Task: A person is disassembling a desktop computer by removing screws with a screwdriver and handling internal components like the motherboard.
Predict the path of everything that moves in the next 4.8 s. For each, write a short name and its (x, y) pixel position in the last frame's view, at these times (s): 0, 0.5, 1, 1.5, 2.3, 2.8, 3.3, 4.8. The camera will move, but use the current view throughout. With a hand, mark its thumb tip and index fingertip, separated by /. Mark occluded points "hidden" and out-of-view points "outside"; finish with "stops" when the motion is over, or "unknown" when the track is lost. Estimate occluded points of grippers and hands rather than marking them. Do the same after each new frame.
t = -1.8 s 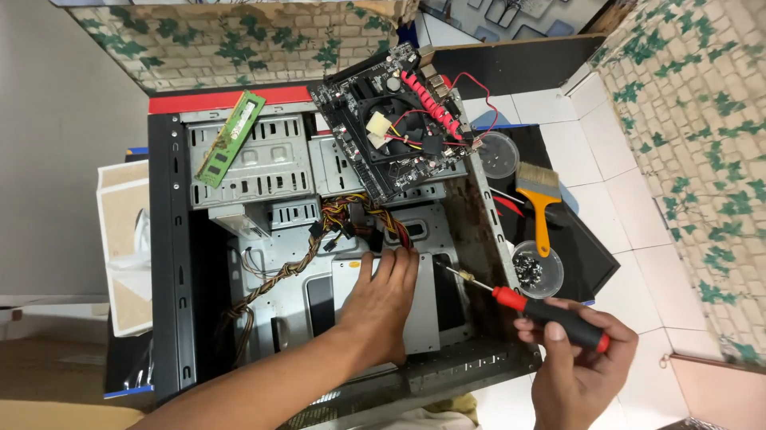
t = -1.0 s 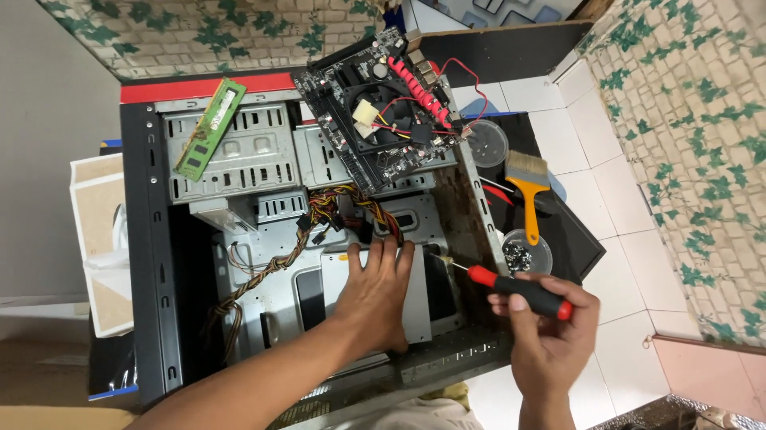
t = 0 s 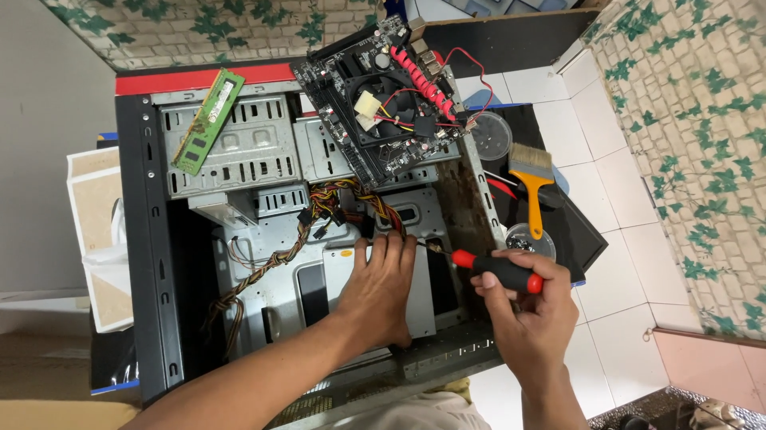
screwdriver with red and black handle: (479, 263) (456, 255) (454, 257) (438, 254) (435, 252) (439, 250) (422, 254) (424, 245)
left hand: (405, 343)/(411, 235) (429, 344)/(412, 236) (403, 253)/(413, 237) stops
right hand: (489, 276)/(515, 261) (458, 272)/(464, 239) (459, 273)/(470, 244) (455, 275)/(448, 254) (459, 264)/(449, 237) (464, 261)/(459, 208) (438, 270)/(426, 217) (442, 241)/(419, 208)

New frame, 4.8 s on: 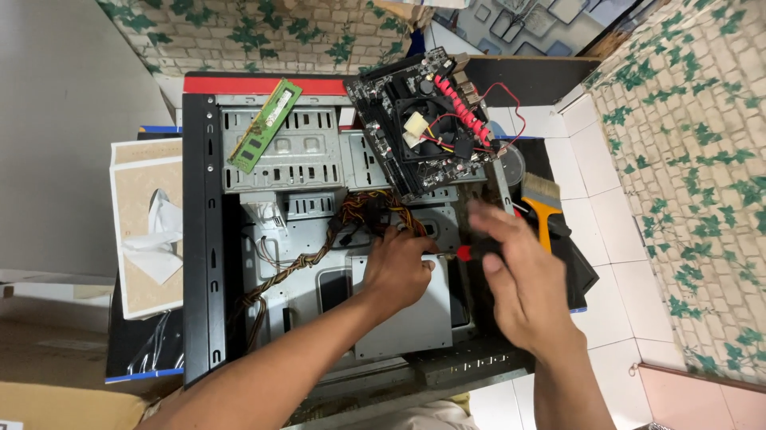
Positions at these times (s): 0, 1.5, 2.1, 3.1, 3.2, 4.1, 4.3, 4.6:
left hand: (430, 260)/(436, 250) (429, 262)/(435, 251) (427, 262)/(435, 251) (427, 261)/(435, 249) (427, 261)/(435, 248) (385, 274)/(385, 273) stops
right hand: (495, 251)/(469, 220) (477, 255)/(481, 251) (501, 264)/(483, 234) (477, 254)/(483, 245) (479, 252)/(487, 248) (494, 267)/(482, 245) (474, 261)/(476, 248) (493, 276)/(474, 250)

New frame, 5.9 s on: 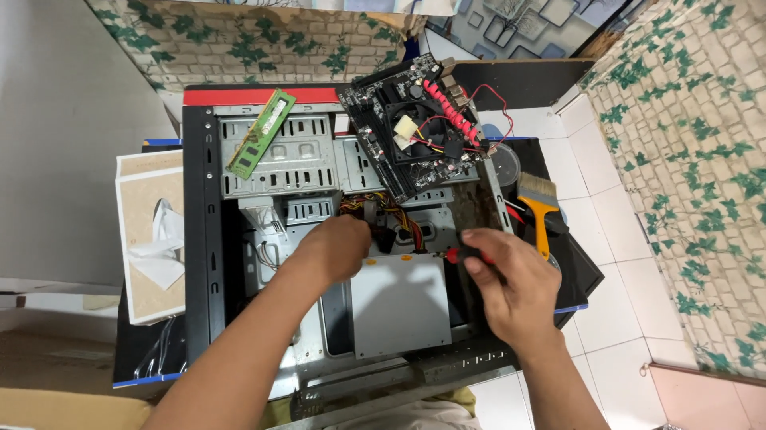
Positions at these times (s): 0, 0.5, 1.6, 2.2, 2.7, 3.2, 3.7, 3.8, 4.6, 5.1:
screwdriver with red and black handle: (462, 256) (462, 259) (465, 261) (466, 267) (469, 258) (695, 229) (580, 199) (569, 181) (510, 162) (635, 142)
left hand: (350, 256)/(349, 266) (353, 268)/(346, 249) (350, 264)/(345, 250) (354, 257)/(351, 251) (354, 255)/(353, 248) (347, 273)/(343, 259) (350, 268)/(351, 260) (350, 270)/(351, 261) (352, 269)/(354, 259) (352, 243)/(367, 246)
right hand: (469, 257)/(462, 237) (479, 265)/(461, 232) (468, 258)/(470, 247) (468, 272)/(466, 245) (464, 255)/(478, 241) (721, 269)/(719, 251) (565, 201)/(572, 193) (538, 193)/(550, 184) (500, 178)/(510, 170) (568, 138)/(609, 152)

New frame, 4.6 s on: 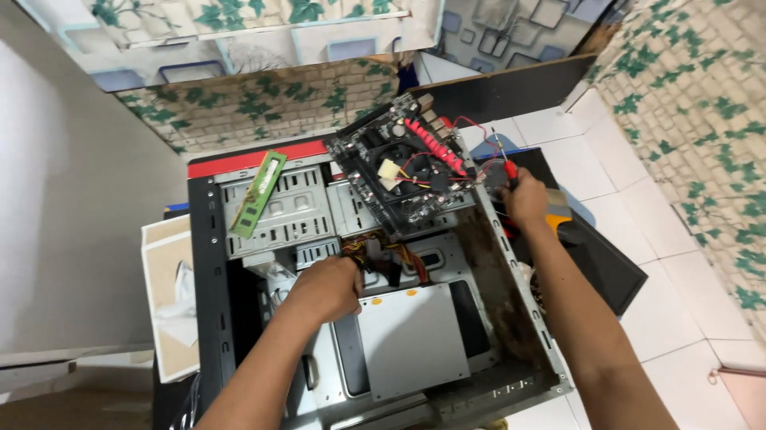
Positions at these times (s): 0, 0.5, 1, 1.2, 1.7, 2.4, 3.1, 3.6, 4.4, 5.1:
screwdriver with red and black handle: (511, 173) (609, 154) (438, 209) (441, 207) (412, 225) (412, 231) (413, 232) (412, 231) (408, 230) (401, 230)
small metal screw: hidden hidden (386, 244) (387, 243) (342, 208) (323, 202) (323, 202) (324, 201) (317, 198) (312, 195)
left hand: (355, 307)/(357, 297) (350, 283)/(366, 283) (388, 254)/(388, 230) (388, 252)/(387, 241) (336, 212)/(337, 199) (311, 200)/(329, 194) (314, 201)/(327, 192) (317, 201)/(323, 195) (314, 205)/(315, 191) (306, 200)/(310, 188)
right hand: (503, 191)/(512, 181) (541, 158)/(585, 166) (385, 242)/(420, 241) (388, 241)/(421, 239) (397, 242)/(413, 240) (408, 238)/(408, 226) (412, 231)/(410, 220) (411, 233)/(411, 222) (419, 239)/(406, 221) (410, 241)/(400, 217)

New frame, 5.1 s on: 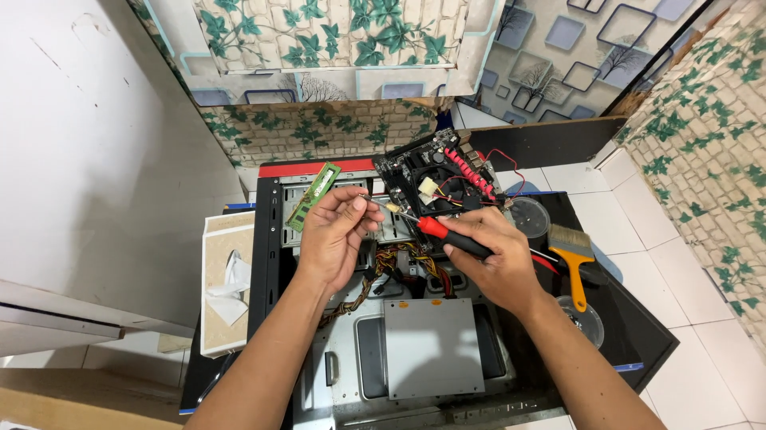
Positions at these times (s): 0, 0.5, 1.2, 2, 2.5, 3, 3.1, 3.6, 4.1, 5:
screwdriver with red and black handle: (440, 231) (440, 227) (464, 208) (479, 205) (502, 257) (428, 276) (422, 281) (413, 284) (409, 288) (398, 296)
small metal screw: (366, 197) (366, 195) (395, 157) (412, 155) (401, 267) hidden hidden hidden hidden hidden
left hand: (361, 200)/(365, 192) (368, 203)/(367, 187) (405, 376)/(388, 288) (392, 339)/(388, 304) (394, 333)/(387, 306) (393, 332)/(390, 307) (393, 333)/(393, 305) (391, 333)/(392, 306) stops
right hand: (447, 242)/(441, 219) (448, 240)/(445, 218) (469, 224)/(472, 202) (481, 222)/(486, 198) (526, 260)/(540, 235) (430, 274)/(441, 256) (425, 281)/(436, 260) (416, 287)/(425, 267) (411, 294)/(418, 273) (406, 310)/(410, 279)

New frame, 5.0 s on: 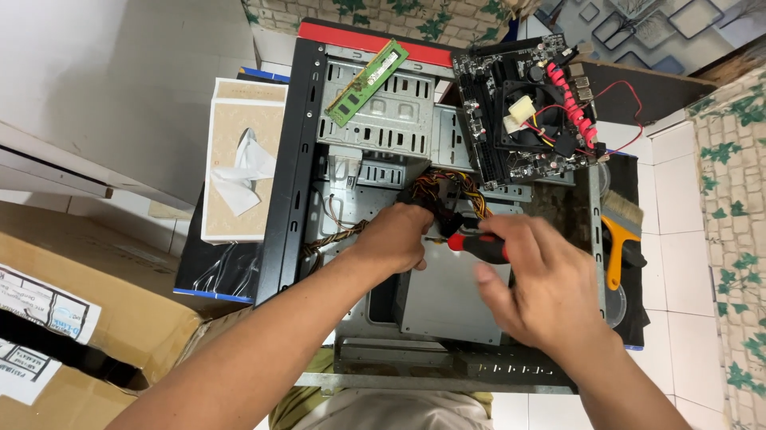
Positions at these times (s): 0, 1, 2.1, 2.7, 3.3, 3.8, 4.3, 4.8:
screwdriver with red and black handle: (470, 244) (455, 234) (459, 243) (478, 243) (479, 253) (478, 251) (474, 249) (484, 247)
left hand: (419, 270)/(423, 244) (419, 268)/(424, 241) (419, 264)/(424, 241) (425, 255)/(425, 234) stops
right hand: (482, 265)/(487, 226) (461, 249)/(447, 197) (461, 265)/(450, 246) (494, 266)/(456, 223) (452, 268)/(458, 249) (488, 265)/(453, 235) (463, 258)/(459, 247) (486, 260)/(463, 229)

